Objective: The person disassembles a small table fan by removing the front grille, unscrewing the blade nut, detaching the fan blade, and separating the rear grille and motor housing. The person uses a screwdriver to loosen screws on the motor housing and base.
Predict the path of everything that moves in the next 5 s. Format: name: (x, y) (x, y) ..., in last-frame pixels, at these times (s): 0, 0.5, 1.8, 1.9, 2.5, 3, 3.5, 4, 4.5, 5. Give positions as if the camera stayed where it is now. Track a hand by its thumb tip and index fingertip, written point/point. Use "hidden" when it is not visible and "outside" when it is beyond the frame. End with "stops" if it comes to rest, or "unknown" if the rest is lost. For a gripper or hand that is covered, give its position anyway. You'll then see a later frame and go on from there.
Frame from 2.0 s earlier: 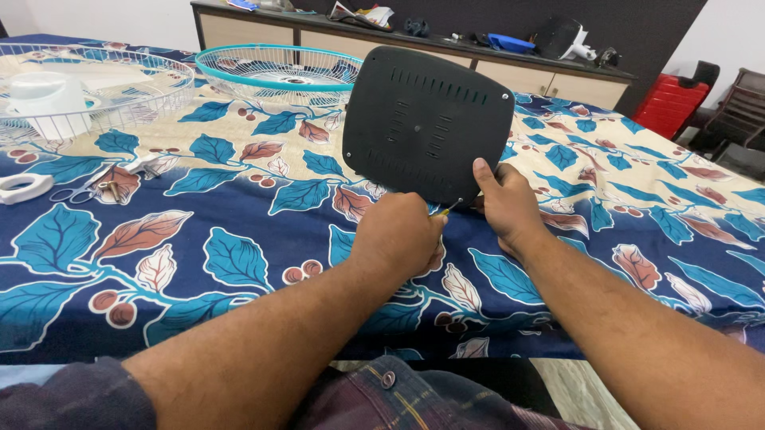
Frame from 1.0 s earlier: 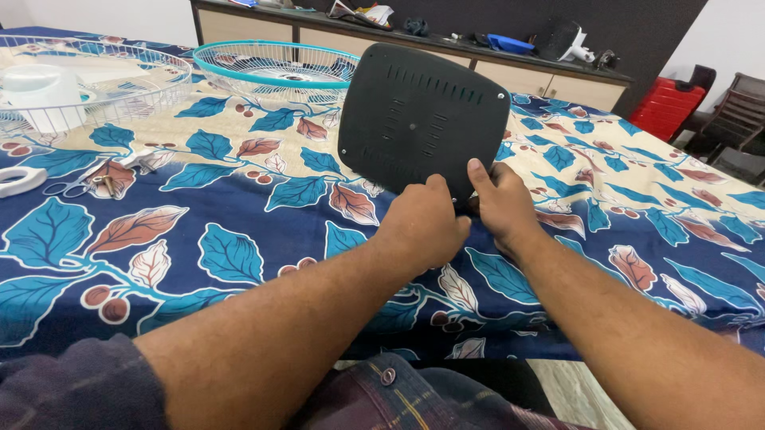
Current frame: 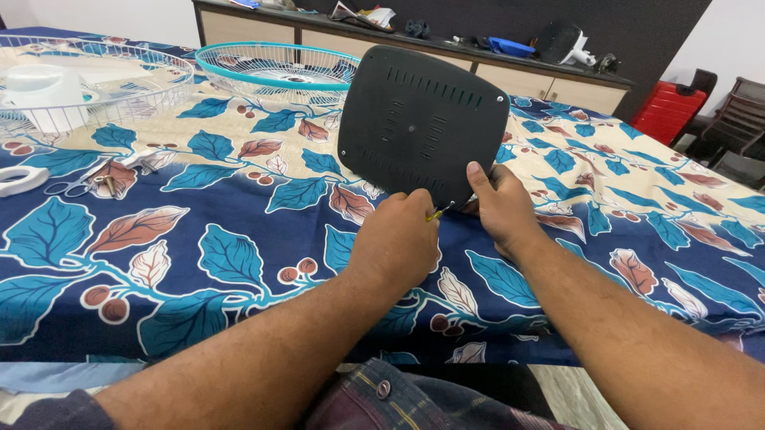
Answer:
yellow-handled screwdriver: (436, 215) hidden (446, 227) (447, 229) (470, 227) (464, 222) (460, 222) stops
left hand: (436, 226)/(423, 219) (439, 227)/(425, 215) (436, 214)/(457, 227) (437, 215)/(460, 223) (466, 248)/(465, 221) (467, 245)/(461, 231) (469, 247)/(462, 228) (469, 243)/(446, 235) (467, 247)/(454, 232) (469, 243)/(459, 228)
right hand: (473, 162)/(466, 175) (475, 162)/(467, 178) (477, 188)/(475, 204) (465, 203)/(460, 219) (460, 198)/(449, 212) (472, 208)/(454, 215) (471, 209)/(454, 216) (467, 206)/(449, 216) (463, 208)/(442, 215) (459, 199)/(440, 213)

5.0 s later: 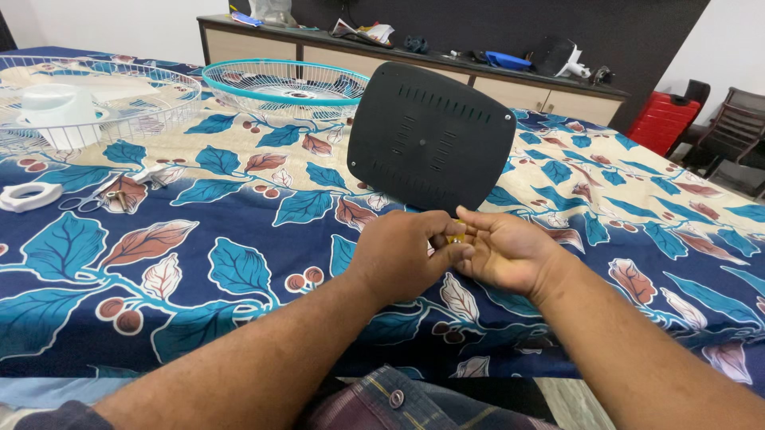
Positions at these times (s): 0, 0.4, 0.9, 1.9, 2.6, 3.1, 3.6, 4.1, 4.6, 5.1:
yellow-handled screwdriver: (457, 234) (463, 232) (517, 212) (502, 216) (499, 211) stops
left hand: (469, 252)/(459, 238) (473, 252)/(442, 243) (457, 234)/(442, 224) (472, 219)/(455, 219) (473, 215)/(455, 223) (470, 215)/(450, 216) (467, 215)/(454, 216) (469, 217)/(460, 229) (467, 212)/(452, 213) (470, 214)/(449, 220)
right hand: (458, 209)/(440, 223) (457, 208)/(446, 221) (518, 165)/(506, 182) (484, 182)/(482, 183) stops

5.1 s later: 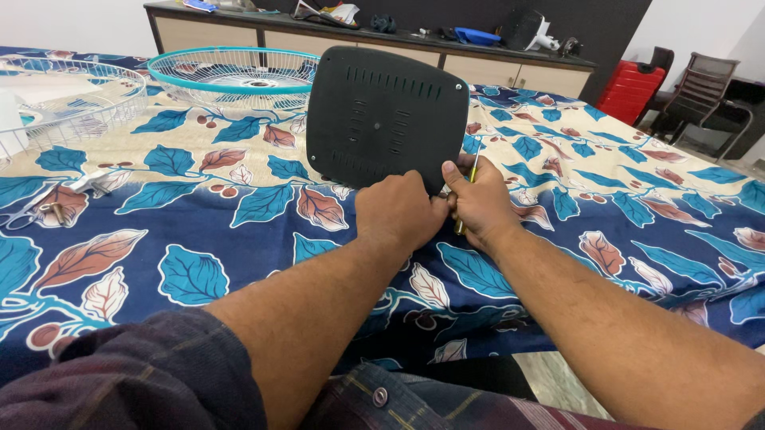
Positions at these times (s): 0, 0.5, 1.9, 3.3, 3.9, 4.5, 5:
black plastic fan base: (386, 121) (384, 120) (379, 130) (379, 130) (378, 129) (404, 129) (405, 130)
yellow-handled screwdriver: (467, 191) (467, 190) (79, 243) (296, 188) (278, 185) (290, 191) (290, 188)
left hand: (436, 196)/(416, 204) (434, 197)/(421, 214) outside (299, 218)/(284, 195) (282, 198)/(275, 193) (293, 201)/(282, 188) (291, 197)/(283, 187)
right hand: (444, 163)/(448, 163) (443, 163)/(447, 162) (73, 268)/(84, 251) (289, 129)/(281, 163) (405, 162)/(468, 131) (430, 162)/(475, 148) (432, 164)/(472, 157)

